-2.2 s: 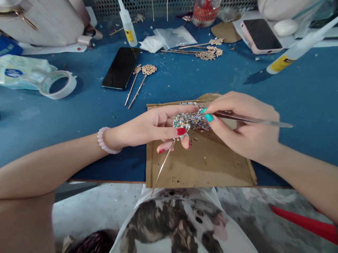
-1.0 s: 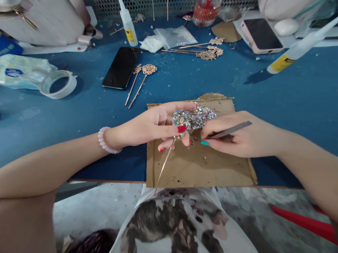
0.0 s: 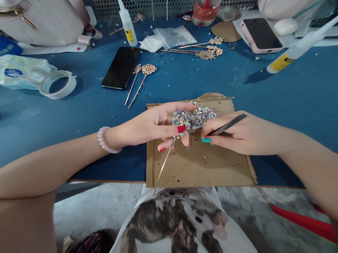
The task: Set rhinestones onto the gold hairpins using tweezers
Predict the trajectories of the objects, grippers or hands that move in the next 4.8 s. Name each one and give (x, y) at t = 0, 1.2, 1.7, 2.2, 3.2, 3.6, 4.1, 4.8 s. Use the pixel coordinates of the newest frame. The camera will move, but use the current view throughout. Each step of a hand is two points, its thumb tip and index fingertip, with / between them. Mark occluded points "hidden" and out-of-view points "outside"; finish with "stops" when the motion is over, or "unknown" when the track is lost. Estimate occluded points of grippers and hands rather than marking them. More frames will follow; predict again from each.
metal tweezers: (223, 129) (217, 132) (211, 122) (211, 120) (233, 120) (236, 126) (233, 127) (236, 127)
left hand: (186, 129)/(198, 109) (186, 130)/(198, 111) (185, 130)/(199, 110) (185, 130)/(199, 110) (188, 137)/(199, 114) (192, 141)/(196, 117) stops
right hand: (207, 136)/(205, 142) (203, 140)/(199, 142) (197, 137)/(200, 137) (195, 136)/(197, 135) (206, 137)/(203, 139) (202, 143)/(200, 142) (199, 143)/(197, 142) (202, 142)/(197, 139)

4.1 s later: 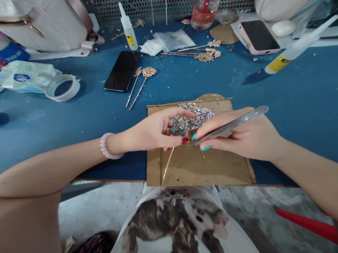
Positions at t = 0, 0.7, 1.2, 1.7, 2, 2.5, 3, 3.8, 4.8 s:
gold hairpin with blue rhinestones: (173, 150) (173, 150) (174, 150) (171, 149) (177, 152) (178, 157) (173, 153) (175, 148) (181, 146)
metal tweezers: (230, 126) (233, 127) (238, 134) (242, 121) (215, 119) (207, 135) (217, 136) (231, 129) (272, 156)
left hand: (191, 141)/(196, 119) (190, 141)/(196, 119) (186, 142)/(197, 117) (187, 140)/(197, 120) (189, 145)/(200, 111) (187, 151)/(200, 108) (194, 151)/(203, 122) (185, 150)/(191, 152) (193, 146)/(188, 147)
right hand: (198, 142)/(195, 142) (200, 141)/(196, 139) (210, 136)/(201, 140) (218, 121)/(203, 123) (197, 136)/(195, 126) (191, 141)/(195, 136) (195, 144)/(206, 134) (203, 137)/(211, 125) (227, 142)/(207, 143)

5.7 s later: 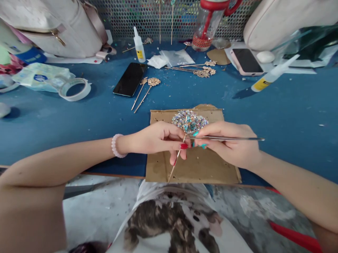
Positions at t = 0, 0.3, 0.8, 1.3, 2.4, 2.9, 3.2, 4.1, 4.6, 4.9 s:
metal tweezers: (226, 138) (224, 140) (224, 141) (226, 143) (227, 149) (224, 146) (223, 147) (224, 151) (228, 149) (229, 148)
right hand: (198, 138)/(197, 138) (195, 138)/(197, 140) (195, 137)/(198, 141) (196, 142)/(196, 142) (199, 144)/(197, 146) (197, 141)/(196, 144) (195, 140)/(196, 144) (196, 146)/(195, 148) (198, 146)/(197, 145) (199, 144)/(197, 144)

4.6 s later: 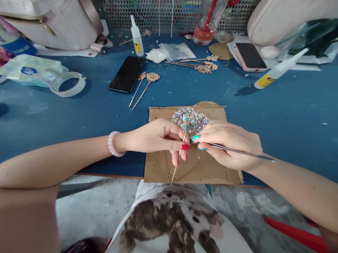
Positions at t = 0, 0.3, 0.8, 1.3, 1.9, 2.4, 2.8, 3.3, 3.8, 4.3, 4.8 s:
metal tweezers: (232, 150) (234, 149) (232, 148) (228, 147) (233, 138) (230, 139) (227, 141) (226, 144) (230, 157) (236, 160) (238, 158)
left hand: (187, 150)/(188, 155) (189, 148)/(189, 150) (191, 149)/(192, 150) (188, 146)/(200, 140) (190, 147)/(185, 144) (189, 150)/(183, 146) (189, 149)/(184, 145) (187, 150)/(186, 148) (188, 153)/(185, 150) stops
right hand: (200, 146)/(198, 145) (201, 143)/(199, 143) (200, 142)/(199, 145) (199, 140)/(201, 146) (202, 141)/(201, 141) (198, 139)/(196, 140) (197, 141)/(196, 142) (196, 146)/(195, 145) (196, 148)/(198, 146) (200, 145)/(203, 142) (202, 143)/(203, 146)

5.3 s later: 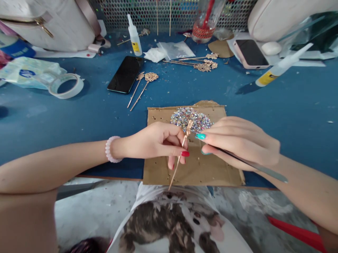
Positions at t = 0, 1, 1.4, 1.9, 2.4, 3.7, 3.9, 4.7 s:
metal tweezers: (240, 159) (256, 126) (255, 126) (247, 129) (261, 123) (261, 137) (256, 144) (258, 140)
right hand: (200, 145)/(202, 146) (219, 130)/(212, 131) (218, 132)/(210, 133) (219, 136)/(211, 140) (221, 129)/(215, 132) (220, 140)/(214, 141) (215, 142)/(212, 141) (216, 138)/(212, 140)

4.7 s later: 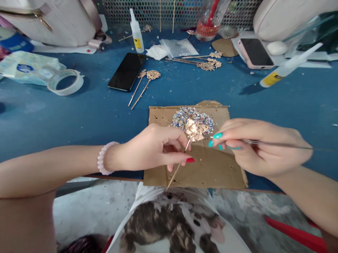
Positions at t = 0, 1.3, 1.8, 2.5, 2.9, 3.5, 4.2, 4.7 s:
metal tweezers: (267, 144) (271, 144) (271, 144) (271, 143) (271, 144) (271, 145) (270, 148) (264, 154)
left hand: (189, 160)/(184, 153) (189, 161)/(185, 155) (187, 160)/(185, 154) (187, 159)/(184, 154) (187, 158)/(184, 154) (188, 157)/(183, 152) (189, 149)/(188, 151) (189, 145)/(196, 149)
right hand: (221, 140)/(218, 143) (220, 140)/(218, 143) (222, 138)/(219, 143) (221, 137)/(218, 142) (222, 138)/(216, 142) (219, 141)/(217, 146) (219, 143)/(216, 150) (211, 155)/(211, 152)

